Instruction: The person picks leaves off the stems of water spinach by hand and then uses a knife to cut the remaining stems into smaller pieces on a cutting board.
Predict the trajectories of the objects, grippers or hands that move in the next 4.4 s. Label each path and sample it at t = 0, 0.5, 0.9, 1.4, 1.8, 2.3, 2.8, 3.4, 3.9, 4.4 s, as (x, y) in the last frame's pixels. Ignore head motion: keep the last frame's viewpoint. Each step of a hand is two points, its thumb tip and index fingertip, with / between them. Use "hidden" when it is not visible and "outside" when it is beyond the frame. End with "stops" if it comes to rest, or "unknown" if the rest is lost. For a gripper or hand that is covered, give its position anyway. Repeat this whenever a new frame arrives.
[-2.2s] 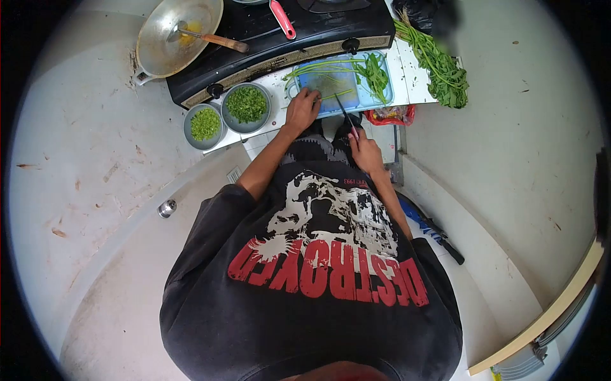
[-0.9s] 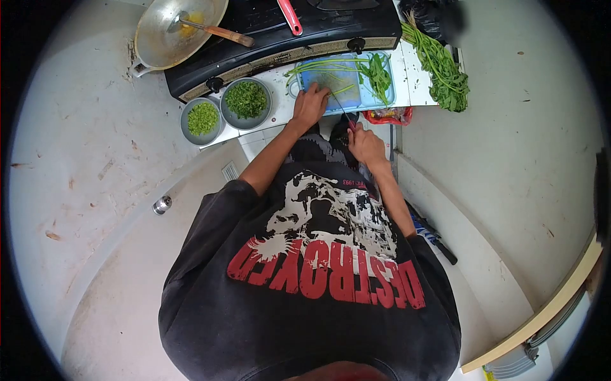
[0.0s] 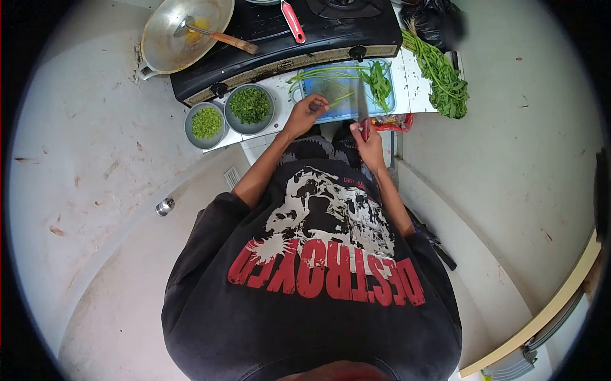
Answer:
knife with red handle: (363, 110) (371, 90) (353, 107) (345, 123) (341, 120) (340, 114) (365, 103) (388, 118) (380, 107) (379, 110)
bunch of cut stem pieces: hidden hidden hidden hidden hidden hidden (345, 98) (342, 92) (330, 86) (329, 85)
left hand: (328, 110)/(326, 105) (333, 108)/(331, 105) (330, 104)/(330, 101) (329, 107)/(329, 103) (328, 107)/(329, 103) (323, 108)/(324, 105) (327, 92)/(329, 86) (334, 98)/(344, 88) (326, 79)/(331, 72) (326, 74)/(327, 69)
right hand: (352, 128)/(353, 128) (358, 102)/(358, 106) (354, 118)/(359, 120) (345, 133)/(354, 136) (344, 133)/(353, 135) (344, 129)/(353, 130) (362, 119)/(363, 121) (382, 132)/(380, 135) (376, 123)/(376, 128) (375, 125)/(374, 127)

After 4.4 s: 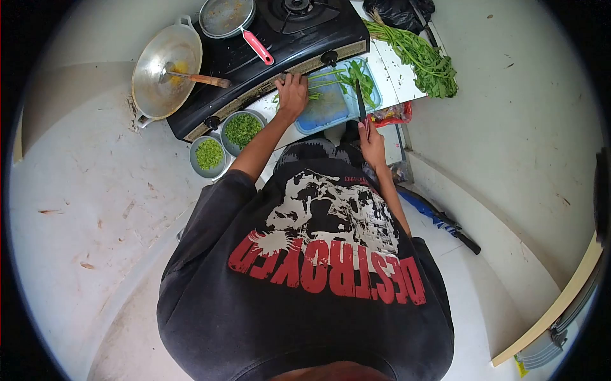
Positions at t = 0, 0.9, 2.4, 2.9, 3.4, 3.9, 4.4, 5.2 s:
knife with red handle: (363, 109) (346, 120) (345, 121) (374, 119) (365, 112) (364, 110) (366, 114) (345, 131)
long water spinach stem: (316, 86) (316, 86) (316, 86) (316, 86) (316, 86) (313, 85) (314, 77) (323, 109)
left hand: (305, 86)/(305, 81) (318, 108)/(317, 106) (317, 106)/(316, 103) (340, 108)/(342, 102) (314, 103)/(314, 95) (308, 89)/(310, 84) (306, 83)/(311, 77) (320, 114)/(319, 108)
right hand: (360, 124)/(362, 127) (351, 135)/(359, 137) (348, 135)/(354, 137) (373, 135)/(375, 140) (365, 129)/(368, 133) (364, 127)/(368, 130) (365, 129)/(367, 135) (348, 143)/(358, 144)

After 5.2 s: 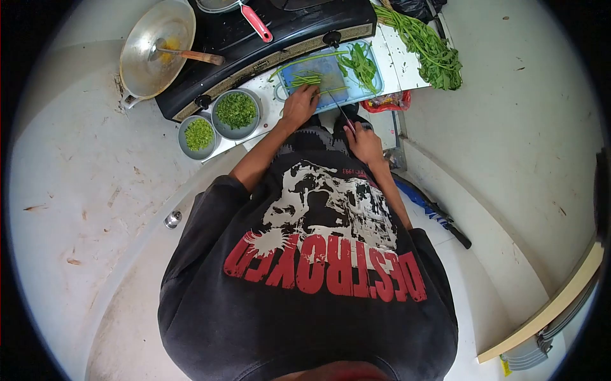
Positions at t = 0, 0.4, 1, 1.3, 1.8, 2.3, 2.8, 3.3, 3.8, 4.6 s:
knife with red handle: (344, 115) (337, 114) (336, 110) (339, 109) (355, 84) (361, 77) (333, 110) (333, 109) (335, 107) (379, 99)
left hand: (318, 97)/(317, 90) (318, 96)/(318, 90) (317, 95)/(315, 96) (309, 92)/(311, 94) (328, 103)/(330, 94) (314, 98)/(313, 95) (311, 100)/(309, 98) (312, 100)/(309, 99) (300, 98)/(303, 98) (334, 96)/(340, 88)
right hand: (346, 128)/(356, 130) (342, 130)/(352, 132) (342, 126)/(353, 129) (345, 123)/(355, 126) (342, 102)/(343, 103) (353, 88)/(353, 93) (338, 125)/(348, 126) (338, 124)/(348, 125) (341, 120)/(350, 119) (374, 114)/(373, 117)

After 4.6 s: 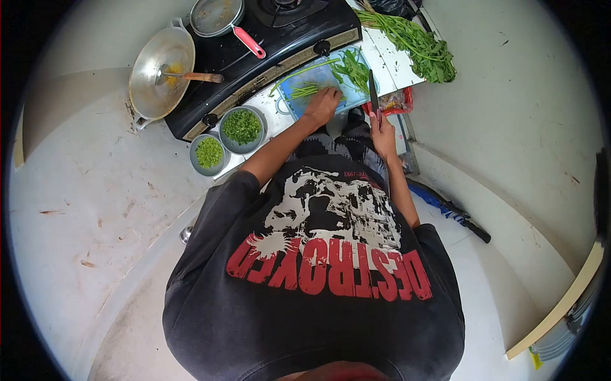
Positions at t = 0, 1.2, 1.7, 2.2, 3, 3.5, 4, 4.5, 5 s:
knife with red handle: (374, 99) (367, 93) (370, 95) (357, 107) (337, 116) (337, 114) (336, 113) (368, 99) (360, 102)
long water spinach stem: (304, 70) (307, 69) (304, 70) (316, 102) (317, 102) (317, 100) (314, 102) (297, 110) (292, 109)
left hand: (332, 103)/(337, 94) (302, 78)/(307, 72) (299, 76)/(301, 68) (315, 101)/(314, 101) (318, 104)/(314, 102) (317, 102)/(315, 102) (314, 103)/(311, 105) (329, 99)/(331, 91) (307, 104)/(302, 87)
right hand: (372, 114)/(372, 118) (366, 108)/(367, 113) (369, 110)/(369, 118) (359, 122)/(365, 123) (345, 131)/(355, 130) (344, 126)/(356, 126) (345, 127)/(355, 123) (365, 115)/(367, 119) (360, 118)/(363, 123)

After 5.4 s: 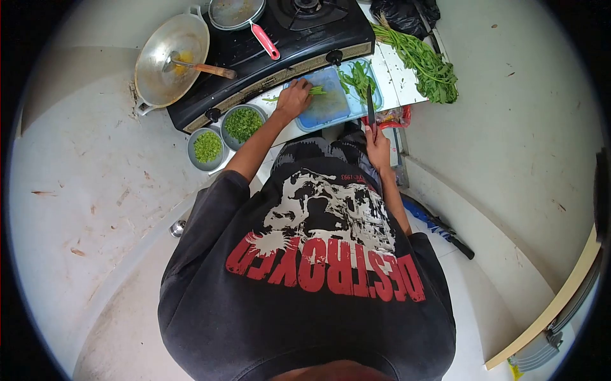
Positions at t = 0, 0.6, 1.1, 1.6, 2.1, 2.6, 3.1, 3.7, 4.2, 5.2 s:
knife with red handle: (371, 113) (369, 112) (365, 113) (341, 122) (337, 124) (334, 122) (336, 122) (334, 120) (349, 117) (367, 110)
long water spinach stem: (291, 96) (305, 96) (324, 105) (326, 103) (326, 104) (325, 103) (325, 104) (326, 103) (324, 101) hidden
left hand: (310, 98)/(310, 87) (317, 99)/(317, 88) (327, 107)/(327, 95) (322, 108)/(321, 104) (321, 108)/(321, 105) (319, 108)/(320, 105) (317, 108)/(318, 105) (316, 109)/(317, 106) (321, 96)/(319, 93) (315, 100)/(316, 80)
right hand: (367, 128)/(369, 130) (366, 126)/(367, 132) (362, 128)/(364, 132) (344, 136)/(353, 139) (341, 138)/(350, 140) (337, 134)/(347, 135) (339, 136)/(349, 137) (336, 131)/(346, 131) (348, 133)/(353, 133) (364, 126)/(366, 130)

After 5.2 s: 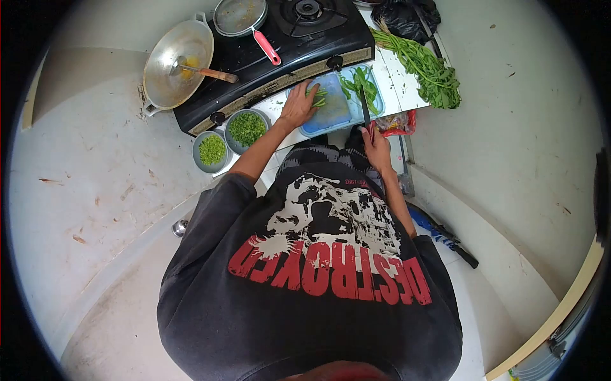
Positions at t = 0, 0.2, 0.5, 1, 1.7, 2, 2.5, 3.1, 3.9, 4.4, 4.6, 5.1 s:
knife with red handle: (367, 114) (371, 112) (377, 110) (389, 98) (406, 99) (401, 98) (402, 94) (400, 93) (399, 91) (397, 91) (401, 92) (393, 93)
bunch of cut stem pieces: (314, 97) (316, 97) (317, 99) (328, 89) (353, 95) stops
left hand: (316, 105)/(317, 85) (315, 105)/(315, 89) (315, 105)/(314, 97) (333, 96)/(326, 86) (351, 99)/(342, 90) (349, 103)/(342, 99) (322, 107)/(314, 103) (356, 111)/(351, 101) (338, 109)/(334, 106) (355, 104)/(348, 100) (355, 103)/(347, 103) (333, 100)/(328, 101)
right hand: (364, 130)/(367, 135) (368, 128)/(369, 133) (374, 125)/(374, 131) (387, 111)/(389, 121) (407, 112)/(409, 121) (404, 111)/(405, 119) (403, 108)/(405, 117) (401, 107)/(404, 114) (400, 105)/(402, 112) (398, 105)/(399, 112) (402, 106)/(403, 115) (396, 107)/(397, 115)

